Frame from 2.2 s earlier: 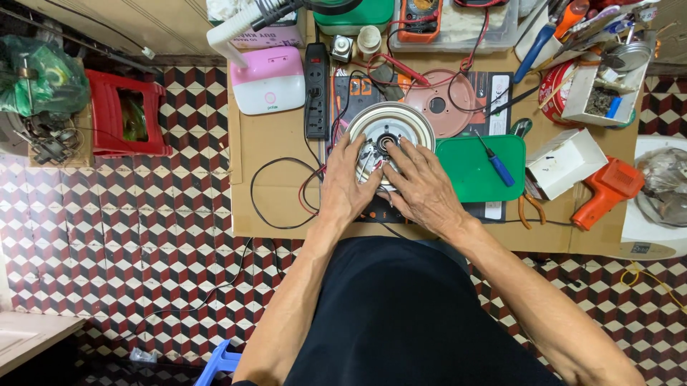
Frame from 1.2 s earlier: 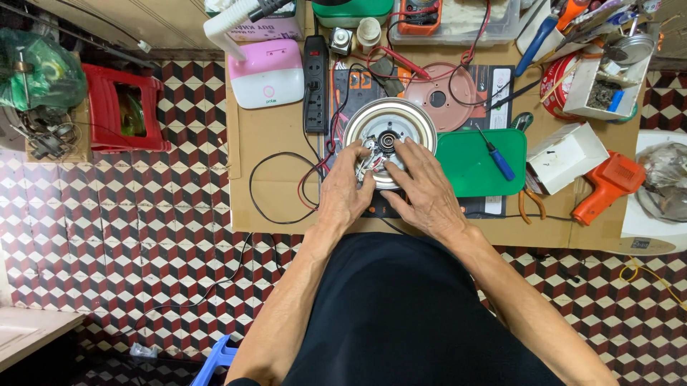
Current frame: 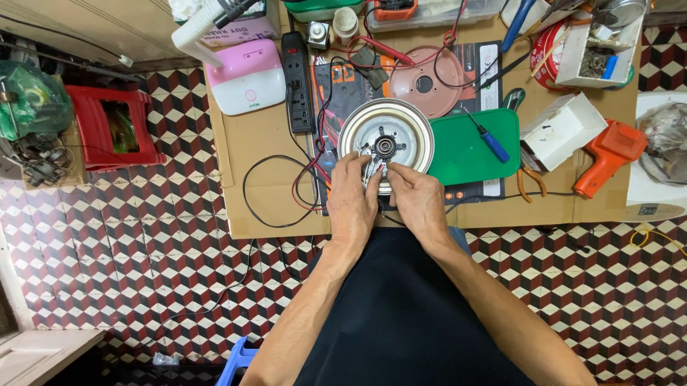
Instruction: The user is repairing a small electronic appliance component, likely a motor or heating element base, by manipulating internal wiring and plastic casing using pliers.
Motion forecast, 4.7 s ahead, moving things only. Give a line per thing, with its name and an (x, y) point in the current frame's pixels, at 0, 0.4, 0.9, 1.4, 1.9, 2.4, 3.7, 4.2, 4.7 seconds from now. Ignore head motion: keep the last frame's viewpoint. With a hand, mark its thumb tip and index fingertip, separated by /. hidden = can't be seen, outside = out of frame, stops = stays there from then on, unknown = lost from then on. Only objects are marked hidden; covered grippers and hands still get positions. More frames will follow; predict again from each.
round metal appliance base with wiring: (386, 145) (383, 142) (381, 141) (380, 139) (373, 138) (383, 139) (386, 148) (379, 146) (372, 140)
left hand: (378, 175)/(365, 157) (377, 172)/(363, 154) (375, 170)/(361, 152) (375, 168)/(360, 148) (369, 162)/(353, 145) (376, 170)/(362, 150) (383, 183)/(367, 161) (376, 179)/(361, 156) (363, 166)/(352, 143)
right hand: (390, 172)/(388, 164) (388, 171)/(386, 163) (386, 169)/(383, 161) (386, 167)/(380, 160) (382, 161)/(371, 158) (389, 164)/(385, 162) (390, 171)/(390, 170) (387, 166)/(380, 168) (381, 162)/(371, 158)

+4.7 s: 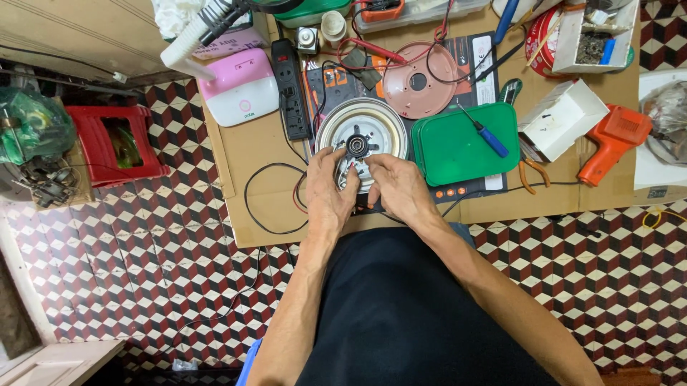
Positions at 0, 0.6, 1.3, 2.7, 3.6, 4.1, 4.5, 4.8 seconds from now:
round metal appliance base with wiring: (361, 145) (349, 142) (351, 143) (370, 157) (377, 175) stops
left hand: (353, 171)/(341, 150) (335, 157)/(326, 138) (336, 161)/(337, 152) (363, 183)/(349, 164) (386, 203)/(348, 158) (354, 176)/(353, 166) stops
right hand: (372, 166)/(362, 162) (381, 133)/(390, 100) (381, 134)/(386, 99) (406, 160)/(412, 124) (396, 173)/(393, 162) (393, 170)/(397, 160) (392, 169)/(392, 160) (392, 166)/(392, 156)

